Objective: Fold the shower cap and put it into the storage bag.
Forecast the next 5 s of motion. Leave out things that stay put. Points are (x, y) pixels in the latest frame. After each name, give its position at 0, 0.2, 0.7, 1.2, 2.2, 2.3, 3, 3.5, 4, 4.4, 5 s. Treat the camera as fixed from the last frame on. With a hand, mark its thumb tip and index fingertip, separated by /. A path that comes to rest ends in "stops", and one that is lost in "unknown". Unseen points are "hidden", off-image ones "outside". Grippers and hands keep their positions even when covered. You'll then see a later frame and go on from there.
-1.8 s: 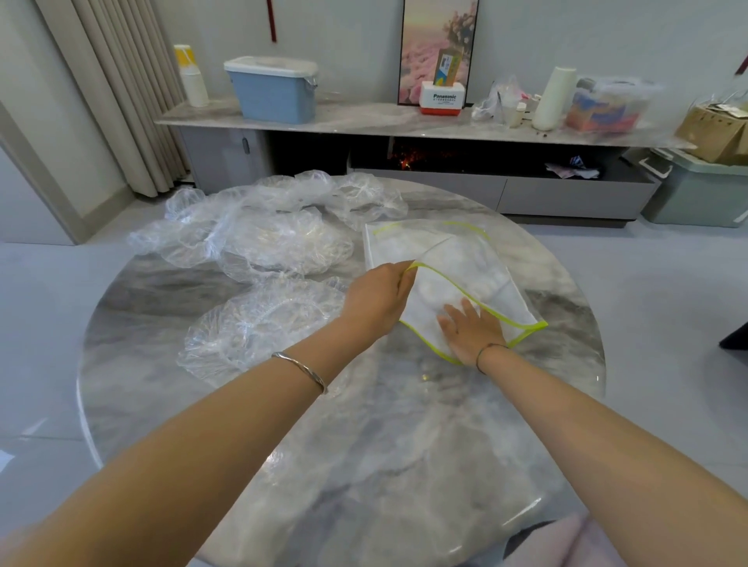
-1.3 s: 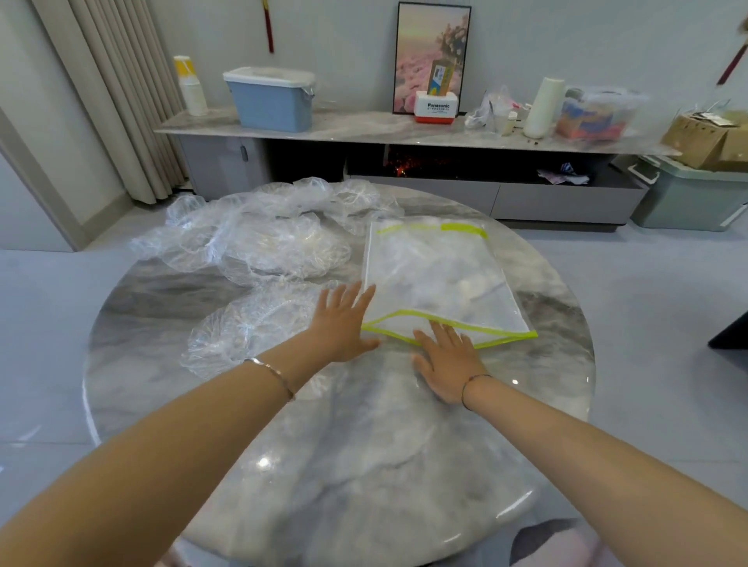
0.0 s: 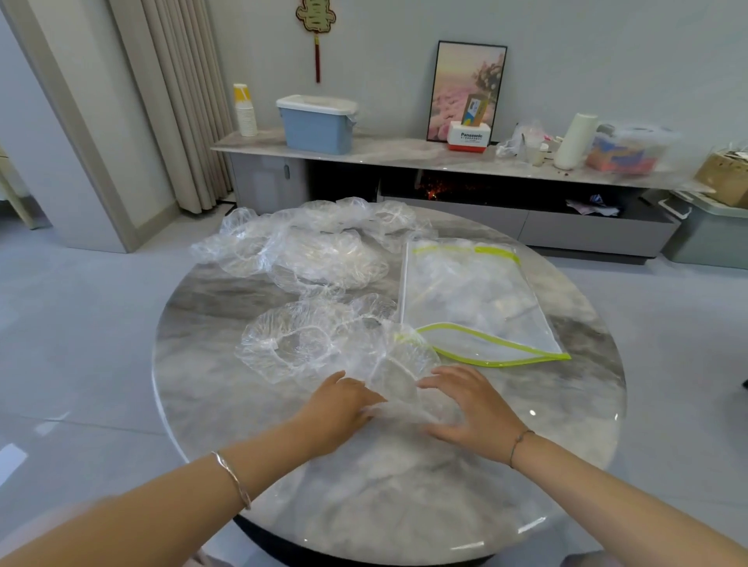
clear plastic shower cap: (395, 376) (400, 376) (402, 403) (404, 405) (402, 414) (406, 409) (423, 407) (414, 409) (414, 407) (413, 404) (422, 419)
left hand: (377, 402)/(390, 392) (373, 394)/(379, 394) (369, 387)/(357, 364) (394, 420)/(392, 399) (377, 413)/(393, 397) (367, 414)/(387, 397) (412, 422)/(418, 385) (411, 451)/(424, 403) (409, 442)/(415, 402) (387, 427)/(386, 422) (412, 438)/(416, 410)
right hand: (421, 423)/(418, 393) (434, 402)/(435, 410) (442, 400)/(457, 397) (426, 425)/(411, 385) (410, 444)/(402, 441) (416, 419)/(412, 433) (440, 405)/(449, 405) (427, 421)/(411, 383) (419, 447)/(415, 412) (424, 426)/(427, 412) (428, 412)/(443, 415)

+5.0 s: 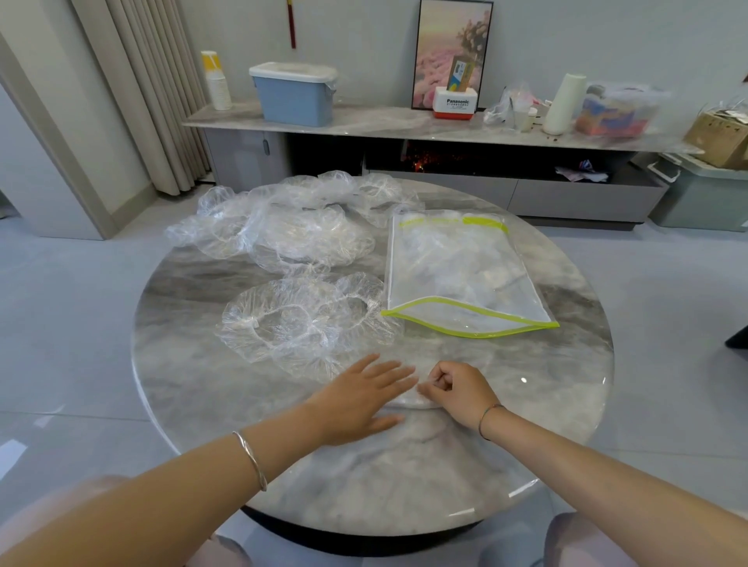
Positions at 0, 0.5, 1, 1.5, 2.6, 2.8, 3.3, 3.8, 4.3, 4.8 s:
clear plastic shower cap: (411, 394) (419, 391) (394, 387) (395, 379) (430, 341) (445, 326) hidden hidden hidden hidden
clear plastic shower cap: (270, 321) (270, 321) (270, 321) (270, 321) (270, 321) (270, 321) (270, 321) (270, 321) (270, 321) (250, 319)
clear plastic shower cap: hidden hidden hidden hidden hidden hidden hidden hidden (347, 341) (311, 344)
left hand: (401, 413)/(405, 385) (405, 435)/(416, 380) (371, 405)/(394, 377) (382, 388)/(379, 388) (404, 328)/(407, 291) (414, 305)/(409, 272) (425, 252)/(434, 254) (413, 300)/(399, 265) (325, 351)/(335, 329) (268, 324)/(288, 307)
right hand: (418, 386)/(433, 388) (433, 388)/(447, 379) (407, 427)/(404, 397) (397, 388)/(421, 399) (435, 351)/(452, 346) (451, 337)/(459, 330) (440, 298)/(443, 285) (436, 317)/(441, 294) (443, 365)/(423, 334) (386, 419)/(372, 372)

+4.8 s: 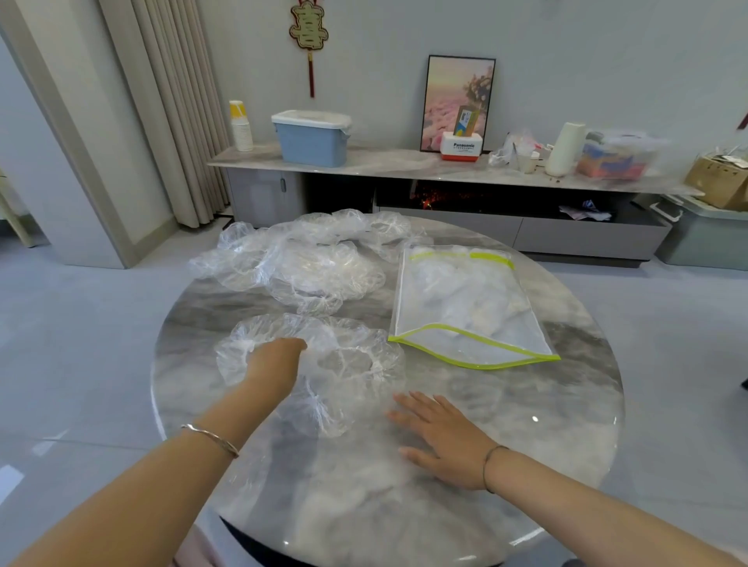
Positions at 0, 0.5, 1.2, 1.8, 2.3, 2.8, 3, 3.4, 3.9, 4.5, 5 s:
clear plastic shower cap: (267, 351) (364, 351) (396, 400) (393, 404) (392, 413) (377, 403) (375, 404) (391, 426) (418, 424) (426, 422) (430, 433)
left hand: (283, 355)/(302, 339) (384, 406)/(405, 396) (393, 432)/(414, 414) (355, 397)/(347, 388) (383, 443)/(387, 391) (377, 415)/(369, 396) (366, 416)/(367, 390) (392, 437)/(390, 414) (397, 429)/(393, 428) (413, 460)/(416, 456) (421, 441)/(425, 420)
right hand: (397, 454)/(383, 406) (428, 403)/(411, 366) (439, 418)/(431, 415) (432, 402)/(441, 406) (411, 428)/(400, 387) (379, 436)/(379, 410) (393, 406)/(392, 412) (404, 426)/(398, 416) (408, 430)/(426, 442) (439, 427)/(453, 430) (443, 425)/(429, 419)

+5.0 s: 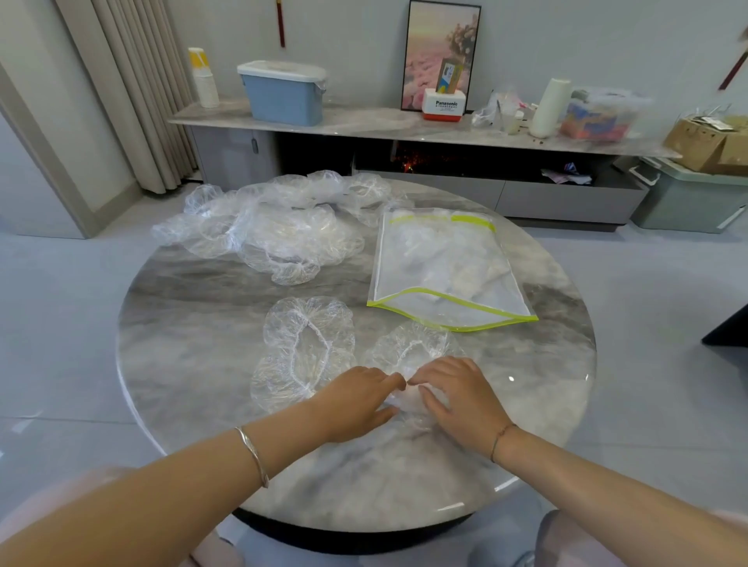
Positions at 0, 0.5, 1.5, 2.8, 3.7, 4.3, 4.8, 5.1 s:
clear plastic shower cap: (409, 395) (407, 384) (415, 388) (406, 341) (441, 310) (417, 291) hidden hidden
left hand: (400, 403)/(404, 383) (413, 383)/(405, 368) (402, 409)/(403, 393) (393, 338)/(398, 328) (404, 298)/(387, 264) (398, 267)/(403, 257) (398, 320)/(384, 276) (391, 433)/(391, 362)
right hand: (421, 386)/(408, 381) (416, 387)/(414, 380) (433, 379)/(444, 372) (414, 338)/(412, 328) (456, 316)/(459, 313) (415, 308)/(415, 291) (418, 329)/(417, 304) (434, 409)/(409, 363)

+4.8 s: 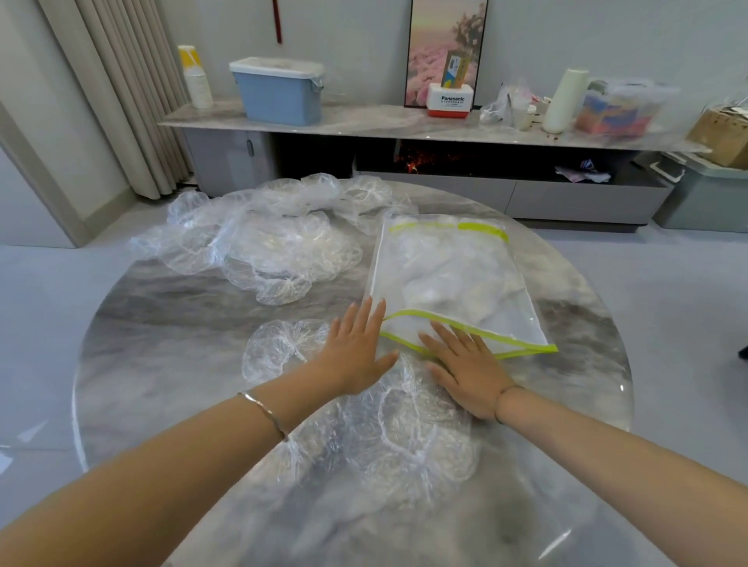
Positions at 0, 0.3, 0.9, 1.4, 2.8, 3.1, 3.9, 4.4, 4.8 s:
clear plastic shower cap: (409, 430) (403, 425) (410, 408) (410, 400) (403, 404) (401, 397) (416, 415) (408, 413) (404, 411)
left hand: (398, 349)/(382, 297) (388, 499)/(390, 403) (365, 421)/(348, 445) (348, 407)/(342, 396) (369, 496)/(377, 397) (371, 418)/(363, 405) (403, 482)/(415, 410) (389, 461)/(389, 438) (388, 407)/(360, 426)
right hand: (421, 362)/(420, 327) (440, 475)/(410, 407) (455, 421)/(456, 436) (478, 393)/(471, 384) (420, 464)/(396, 441) (420, 410)/(411, 425) (441, 421)/(452, 410) (420, 459)/(420, 435) (423, 417)/(436, 427)

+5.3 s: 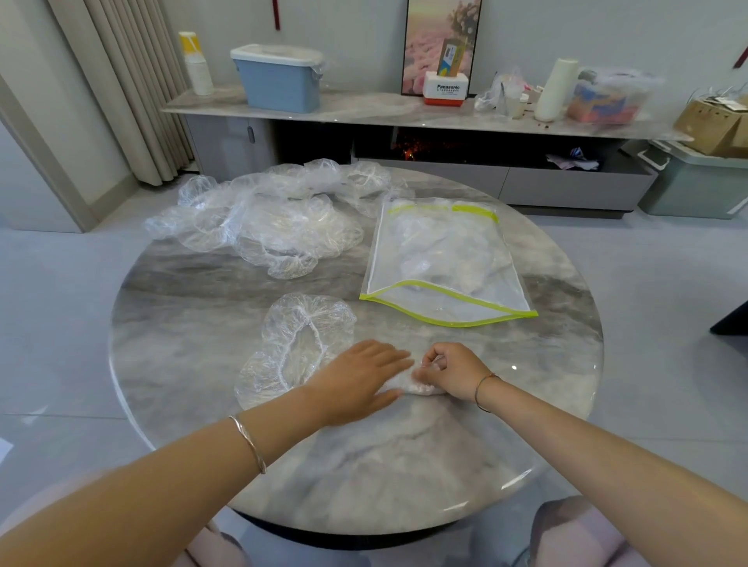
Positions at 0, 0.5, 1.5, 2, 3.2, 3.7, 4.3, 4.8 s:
clear zip storage bag with green trim: (443, 260) (443, 260) (443, 260) (443, 260) (448, 246) (446, 241) (437, 252) (437, 252)
clear plastic shower cap: (415, 381) (421, 377) (394, 363) (397, 381) (403, 238) hidden hidden hidden
clear plastic shower cap: (296, 350) (296, 350) (296, 350) (296, 350) (296, 350) (296, 350) (305, 359) (350, 379)
left hand: (403, 390)/(406, 365) (400, 408)/(413, 369) (388, 379)/(385, 361) (388, 377)/(379, 362) (388, 214)/(394, 207) (387, 205)/(394, 199) (337, 375)/(325, 328) (352, 377)/(356, 334)
right hand: (414, 373)/(426, 370) (437, 374)/(453, 364) (399, 375)/(404, 359) (394, 364)/(411, 363) (398, 252)/(394, 243) (398, 246)/(392, 236) (411, 362)/(406, 327) (398, 454)/(380, 380)

